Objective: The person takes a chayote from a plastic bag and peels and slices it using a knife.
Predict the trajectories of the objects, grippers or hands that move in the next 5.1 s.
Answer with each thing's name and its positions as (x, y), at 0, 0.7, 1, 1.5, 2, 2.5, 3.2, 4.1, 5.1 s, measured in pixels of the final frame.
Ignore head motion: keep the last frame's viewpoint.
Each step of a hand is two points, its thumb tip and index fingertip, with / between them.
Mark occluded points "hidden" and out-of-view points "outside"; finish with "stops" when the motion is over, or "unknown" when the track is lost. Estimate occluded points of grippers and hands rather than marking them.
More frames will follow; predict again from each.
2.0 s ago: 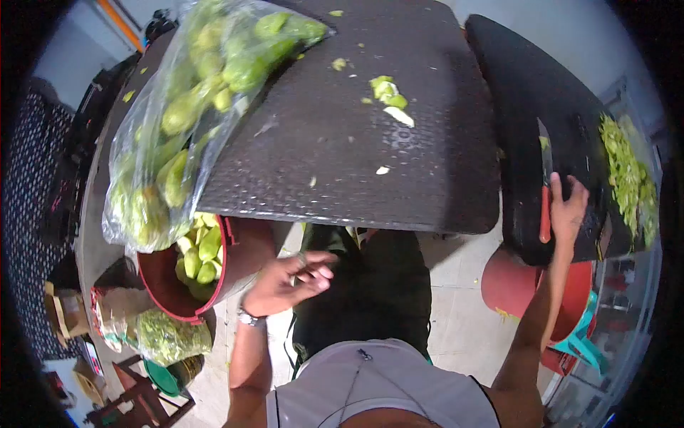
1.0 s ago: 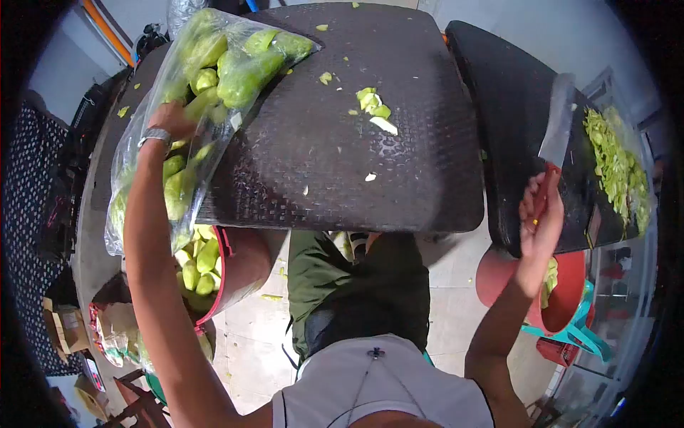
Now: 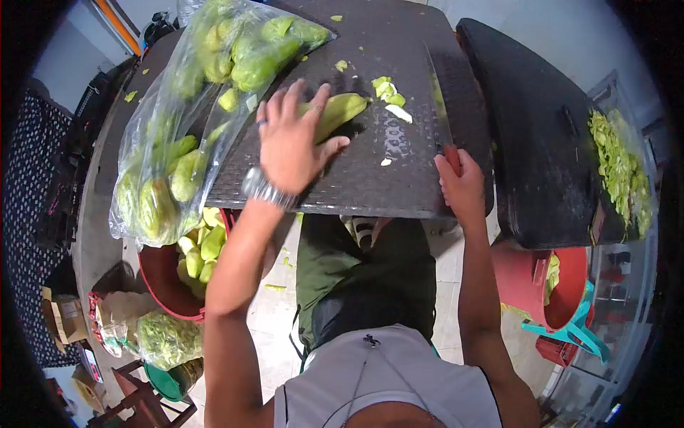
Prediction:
large knife with red handle: (444, 123) (457, 113) (461, 108) (453, 99) (419, 87) (339, 95) (325, 113) (363, 94) (391, 80)
pale green chayote: (326, 113) (320, 130) (320, 130) (320, 130) (318, 94) (344, 97) (343, 102) (326, 119) (336, 126)
left hand: (334, 127)/(323, 93) (291, 250)/(283, 258) (282, 226)/(272, 232) (300, 200)/(300, 186) (317, 111)/(316, 89) (341, 145)/(342, 109) (354, 144)/(339, 102) (335, 143)/(323, 104) (303, 106)/(340, 109)
right hand: (439, 158)/(443, 167) (458, 137)/(456, 143) (459, 137)/(458, 144) (441, 115)/(447, 127) (404, 105)/(416, 113) (365, 115)/(390, 90) (349, 131)/(382, 106) (383, 108)/(401, 112) (411, 111)/(410, 131)

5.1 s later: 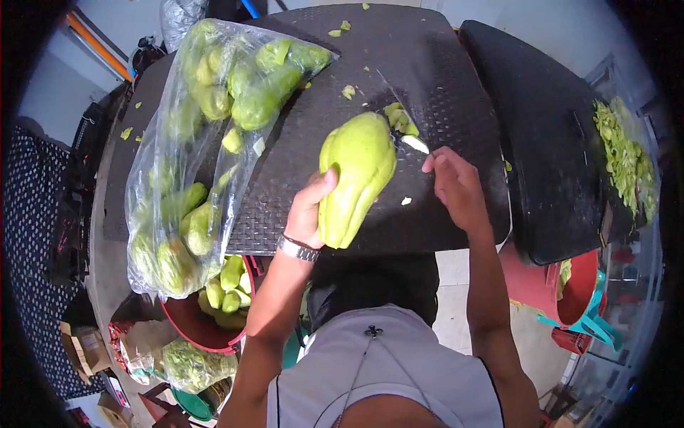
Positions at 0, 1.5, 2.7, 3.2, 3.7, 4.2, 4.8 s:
large knife with red handle: (409, 120) (394, 132) (408, 126) (403, 147) (407, 138) (362, 198) (345, 177)
pale green chayote: (355, 174) (356, 177) (351, 177) (375, 172) (371, 178) (367, 164) (369, 188)
left hand: (321, 165)/(356, 153) (372, 217)/(364, 174) (354, 221)/(339, 152) (394, 210)/(388, 169) (378, 222)/(358, 172) (366, 225)/(358, 174) (371, 231)/(359, 174)
right hand: (433, 157)/(430, 172) (412, 155)/(430, 146) (442, 153)/(451, 163) (435, 174)/(453, 173) (430, 155)/(446, 152) (392, 214)/(416, 189) (383, 203)/(405, 174)

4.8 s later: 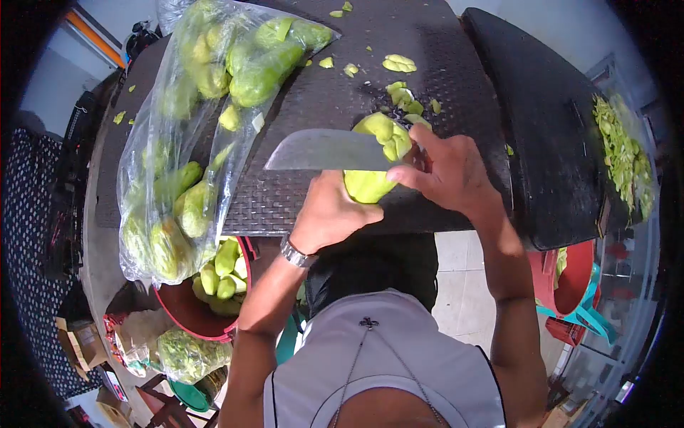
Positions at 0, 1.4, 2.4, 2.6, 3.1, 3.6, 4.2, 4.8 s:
large knife with red handle: (351, 151) (432, 120) (350, 177) (381, 122) (376, 145) (382, 131) (399, 101) (341, 201)
pale green chayote: (374, 163) (335, 134) (355, 153) (357, 181) (351, 179) (353, 180) (337, 168) (348, 161)
left hand: (376, 209)/(364, 149) (296, 127)/(331, 113) (325, 137)/(360, 142) (330, 148)/(369, 154) (320, 154)/(359, 156) (326, 152)/(366, 155) (306, 142)/(343, 140) (320, 144)/(355, 142)
right hand: (391, 177)/(411, 149) (450, 113)/(422, 149) (385, 196)/(405, 175) (403, 161)/(421, 148) (402, 163)/(419, 149) (405, 145)/(422, 139) (428, 133)/(434, 123) (373, 218)/(399, 191)

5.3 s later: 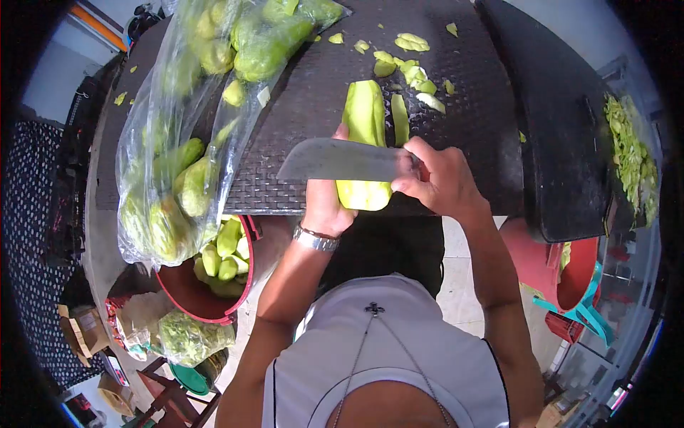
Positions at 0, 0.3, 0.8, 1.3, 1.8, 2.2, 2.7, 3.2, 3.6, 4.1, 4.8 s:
large knife with red handle: (361, 162) (355, 174) (404, 81) (343, 186) (355, 173) (383, 132) (352, 163) (392, 110) (353, 178) (350, 198) (370, 140)
pale green chayote: (363, 139) (360, 140) (360, 152) (362, 134) (360, 133) (357, 149) (363, 130) (358, 156) (359, 134) (360, 140) (361, 144)
left hand: (328, 131)/(358, 131) (327, 128)/(364, 129) (326, 129)/(375, 125) (328, 118)/(367, 116) (326, 121)/(362, 115) (318, 131)/(361, 123) (321, 127)/(355, 118) (316, 131)/(361, 125) (320, 121)/(366, 120) (329, 119)/(370, 117) (320, 127)/(363, 120)
right hand: (393, 185)/(410, 160) (386, 196)/(410, 173) (428, 108)/(443, 109) (376, 215)/(412, 184) (391, 190)/(416, 171) (412, 154)/(434, 145) (384, 192)/(414, 177) (419, 134)/(441, 127) (390, 200)/(408, 173) (378, 220)/(408, 189) (403, 170)/(429, 154)

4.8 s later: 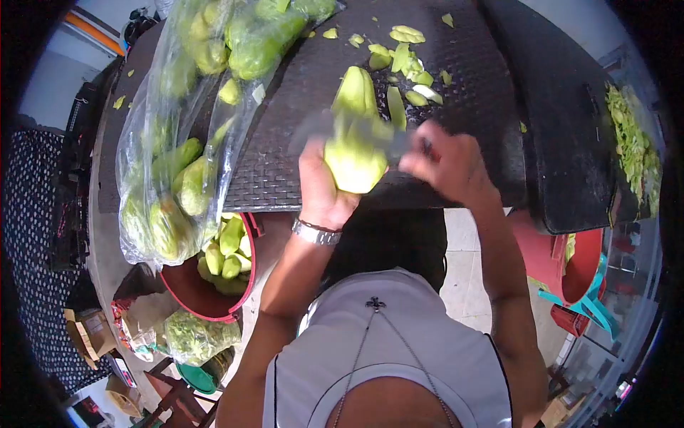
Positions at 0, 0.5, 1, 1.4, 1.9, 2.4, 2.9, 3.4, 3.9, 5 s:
large knife with red handle: (366, 133) (354, 164) (378, 112) (401, 63) (341, 189) (354, 154) (345, 138) (409, 66) (373, 113) (352, 152)
pale green chayote: (356, 137) (363, 128) (368, 147) (349, 139) (360, 125) (347, 120) (355, 124) (353, 134) (359, 143) (359, 124)
left hand: (314, 121)/(357, 112) (328, 115)/(366, 110) (334, 122)/(376, 119) (307, 122)/(353, 110) (333, 107)/(368, 105) (316, 115)/(345, 106) (323, 116)/(351, 108) (319, 121)/(354, 110) (326, 130)/(361, 121) (326, 120)/(357, 116)
right hand: (400, 162)/(427, 146) (390, 177)/(419, 156) (410, 134)/(430, 118) (434, 89)/(445, 99) (370, 216)/(407, 181) (387, 179)/(418, 163) (388, 167)/(411, 152) (436, 103)/(452, 110) (405, 134)/(427, 119) (391, 174)/(416, 155)

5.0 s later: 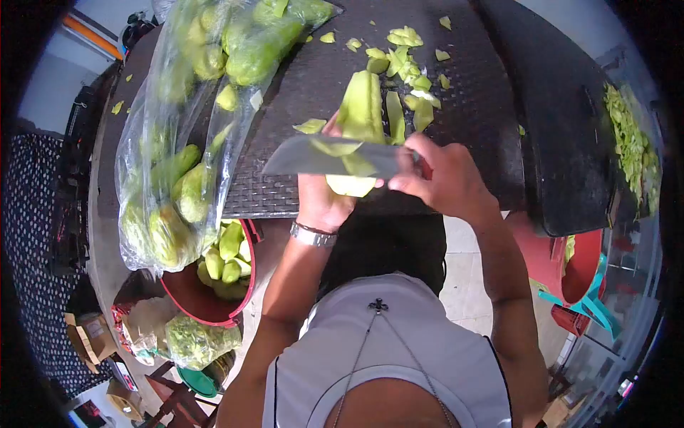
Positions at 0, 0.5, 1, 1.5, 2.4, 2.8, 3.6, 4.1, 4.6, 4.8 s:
large knife with red handle: (351, 159) (385, 117) (404, 65) (339, 180) (359, 164) (401, 70) (337, 192) (344, 189) (388, 105) (388, 83)
pale green chayote: (357, 131) (351, 149) (347, 134) (357, 128) (366, 138) (349, 146) (358, 134) (353, 134) (345, 142) (346, 134)
left hand: (324, 127)/(355, 122) (317, 134)/(362, 128) (308, 123)/(347, 116) (329, 126)/(369, 122) (321, 142)/(365, 130) (304, 135)/(362, 119) (329, 113)/(378, 122) (325, 116)/(368, 117) (312, 119)/(352, 108) (317, 115)/(357, 107)
right hand: (389, 181)/(414, 161) (415, 135)/(431, 119) (432, 97)/(446, 107) (376, 201)/(406, 171) (390, 181)/(413, 153) (428, 103)/(439, 92) (369, 223)/(394, 177) (379, 212)/(404, 171) (415, 140)/(437, 135) (424, 126)/(435, 138)

